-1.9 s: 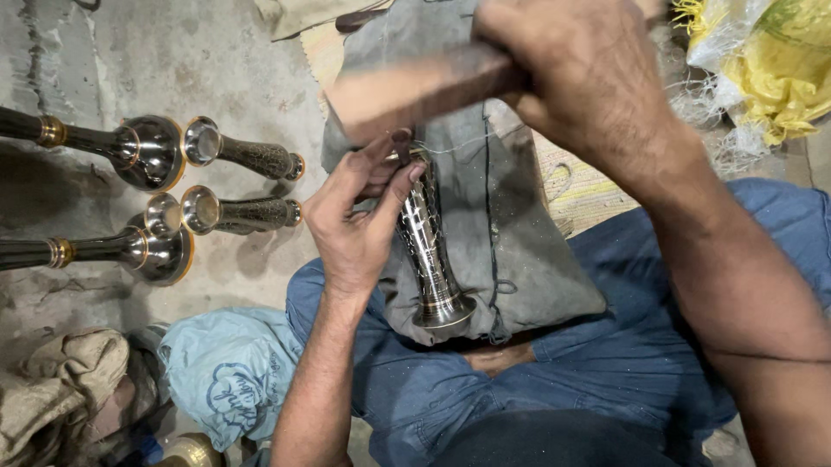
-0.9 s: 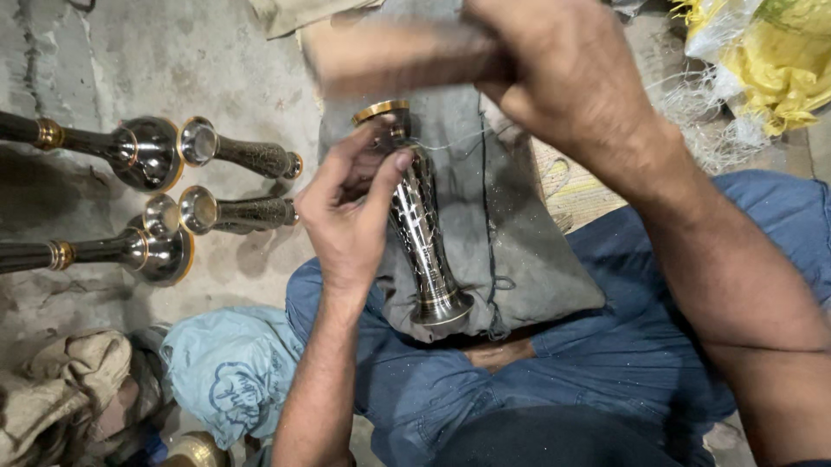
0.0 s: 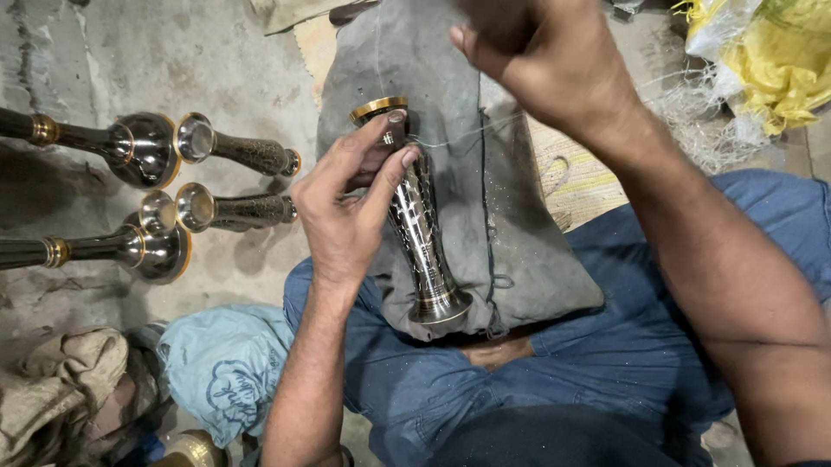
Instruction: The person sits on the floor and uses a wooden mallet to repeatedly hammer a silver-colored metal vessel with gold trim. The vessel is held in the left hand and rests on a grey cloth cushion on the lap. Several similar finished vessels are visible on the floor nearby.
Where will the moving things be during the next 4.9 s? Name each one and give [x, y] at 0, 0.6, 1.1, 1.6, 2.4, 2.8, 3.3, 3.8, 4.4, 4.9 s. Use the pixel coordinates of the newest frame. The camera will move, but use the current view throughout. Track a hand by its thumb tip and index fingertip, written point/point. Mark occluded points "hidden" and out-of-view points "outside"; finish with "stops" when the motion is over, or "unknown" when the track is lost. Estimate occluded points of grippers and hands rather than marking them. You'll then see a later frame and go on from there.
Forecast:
wooden mallet: [493, 19] [445, 35] [447, 83] [448, 85] [451, 87] [460, 25] [460, 77] [445, 80] [423, 47] [439, 83]
left hand: [407, 158]/[385, 119] [409, 157]/[383, 121] [409, 159]/[386, 127] [402, 155]/[384, 123] [406, 164]/[388, 141] [401, 159]/[375, 124] stops
right hand: [465, 39]/[493, 42] [477, 42]/[495, 35] [474, 75]/[476, 57] unknown

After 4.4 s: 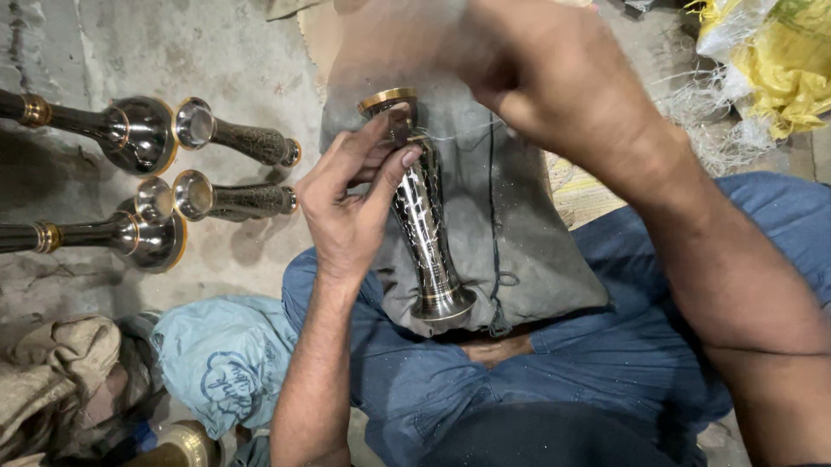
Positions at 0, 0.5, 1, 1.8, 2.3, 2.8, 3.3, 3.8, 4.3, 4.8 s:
wooden mallet: [435, 36] [449, 75] [448, 70] [490, 28] [447, 64] [545, 4] [453, 30] [497, 19] [435, 25] [411, 113]
small metal chisel: [400, 127] hidden hidden [394, 135] [370, 135] [405, 119] [406, 119] [409, 120] [411, 119] [349, 223]
left hand: [408, 157]/[389, 120] [408, 156]/[388, 116] [407, 157]/[392, 118] [404, 160]/[386, 116] [394, 151]/[373, 122] [416, 146]/[394, 101] [413, 147]/[396, 108] [415, 148]/[395, 103] [417, 150]/[398, 123] [368, 219]/[342, 197]
right hand: [469, 71]/[487, 39] [484, 70]/[483, 40] [488, 64]/[490, 38] [466, 68]/[492, 54] [489, 62]/[489, 31] [498, 3]/[532, 27] [479, 51]/[494, 17] [466, 53]/[488, 30] [478, 79]/[485, 31] [404, 179]/[402, 92]

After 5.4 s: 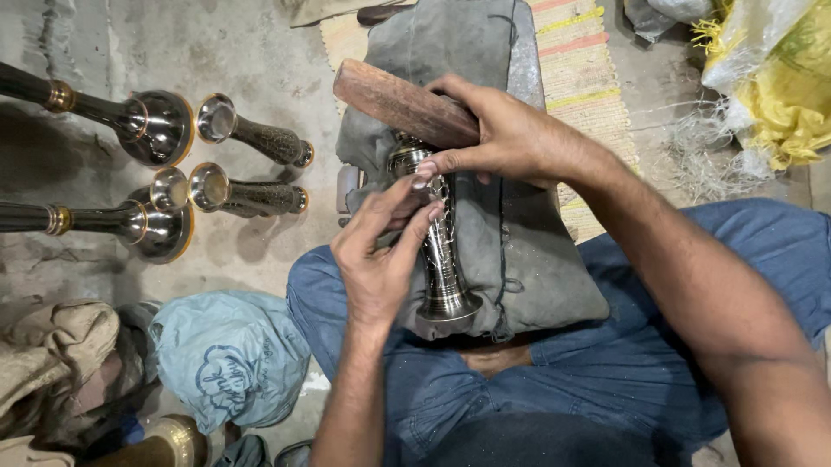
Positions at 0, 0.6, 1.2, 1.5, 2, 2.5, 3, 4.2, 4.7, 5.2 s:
wooden mallet: [431, 114] [470, 100] [462, 84] [464, 144] [453, 142] [461, 143] [456, 147] [422, 121] [473, 59] [499, 70]
small metal chisel: [421, 192] [425, 192] [425, 190] hidden hidden hidden hidden [369, 167] [407, 136] hidden
left hand: [428, 213]/[412, 180] [430, 213]/[420, 182] [430, 214]/[417, 180] [431, 214]/[420, 190] [425, 223]/[405, 199] [431, 221]/[414, 193] [429, 222]/[415, 199] [385, 177]/[364, 146] [427, 152]/[404, 118] [426, 149]/[407, 114]
right hand: [427, 175]/[423, 101] [485, 95]/[499, 65] [493, 132]/[490, 101] [490, 137]/[477, 93] [482, 147]/[471, 110] [489, 125]/[487, 98] [491, 136]/[479, 109] [412, 182]/[409, 87] [505, 79]/[502, 34] [531, 51]/[552, 41]

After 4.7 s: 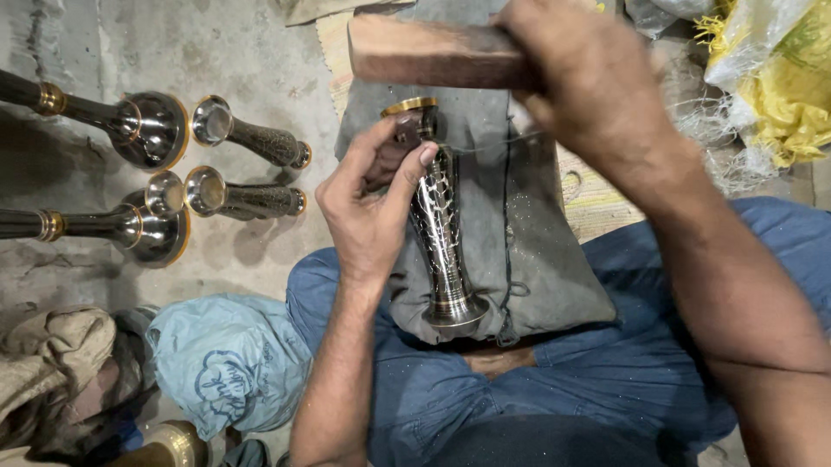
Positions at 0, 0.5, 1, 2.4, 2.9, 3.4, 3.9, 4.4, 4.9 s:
wooden mallet: [474, 58] [502, 70] [485, 72] [442, 88] [443, 90] [458, 83] [477, 74] [466, 72] [473, 45]
small metal chisel: [408, 137] hidden hidden [378, 134] [411, 130] [418, 129] [420, 131] stops
left hand: [428, 154]/[405, 120] [428, 150]/[407, 116] [429, 153]/[409, 111] [395, 148]/[379, 132] [423, 156]/[403, 118] [429, 152]/[410, 110] [428, 152]/[412, 125] [425, 155]/[412, 121] [426, 160]/[415, 122]
right hand: [507, 78]/[504, 32] [534, 50]/[556, 39] [525, 76]/[526, 40] [452, 120]/[467, 63] [444, 149]/[433, 90] unknown

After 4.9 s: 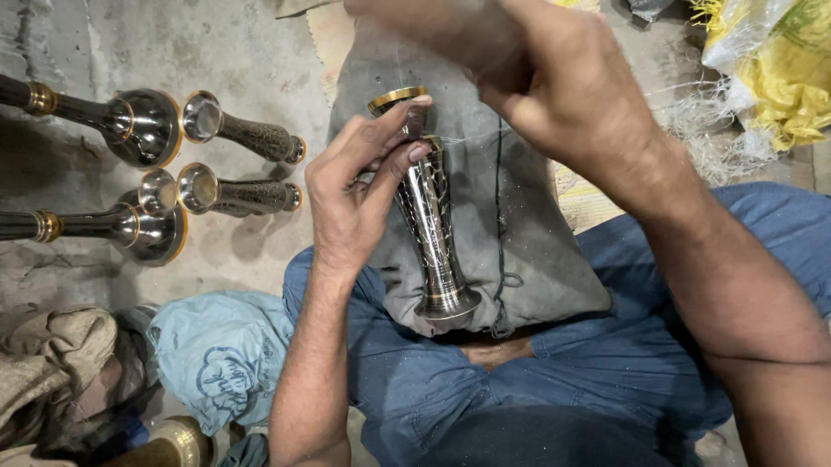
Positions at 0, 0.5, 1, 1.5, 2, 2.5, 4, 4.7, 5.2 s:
wooden mallet: [461, 32] [448, 89] [431, 81] [435, 94] [473, 47] [485, 64] [479, 61] [465, 66] [478, 23]
small metal chisel: [415, 125] [409, 130] [402, 135] [395, 141] [397, 130] hidden hidden hidden [417, 120]
left hand: [418, 152]/[405, 113] [418, 155]/[411, 120] [395, 154]/[385, 126] [410, 156]/[385, 123] [413, 150]/[383, 121] [413, 148]/[389, 121] [423, 147]/[398, 110] [426, 150]/[405, 112] [428, 149]/[406, 104]
right hand: [487, 72]/[494, 22] [486, 92]/[484, 44] [469, 117]/[464, 50] [445, 153]/[436, 74] [521, 32]/[533, 8] [527, 39]/[534, 8] [505, 54]/[530, 30] [495, 59]/[511, 29] [488, 73]/[489, 20]

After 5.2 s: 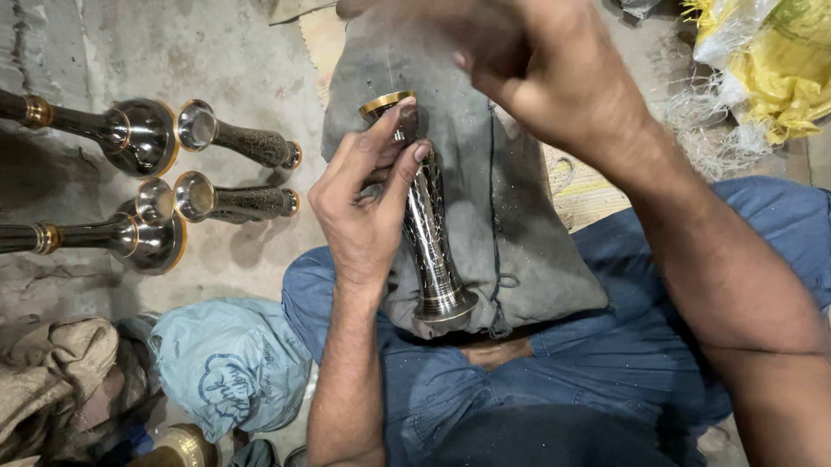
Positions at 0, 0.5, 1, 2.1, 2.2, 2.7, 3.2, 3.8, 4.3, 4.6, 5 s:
wooden mallet: [467, 26] [501, 27] [459, 34] [473, 39] [440, 92] [450, 52] [454, 45] [541, 12] [537, 15] [477, 68] [494, 29]
left hand: [422, 152]/[398, 108] [420, 152]/[400, 113] [423, 153]/[401, 112] [422, 158]/[406, 117] [424, 156]/[410, 119] [423, 156]/[411, 119] [418, 160]/[408, 134] [413, 145]/[394, 99] [410, 145]/[390, 97] [409, 152]/[393, 128] [410, 152]/[396, 112]
right hand: [479, 75]/[477, 22] [473, 56]/[500, 27] [464, 65]/[486, 35] [480, 83]/[472, 52] [476, 84]/[472, 47] [470, 64]/[481, 37] [472, 75]/[468, 39] [503, 20]/[523, 12] [485, 21]/[516, 43] [510, 54]/[518, 37] [480, 58]/[508, 37]

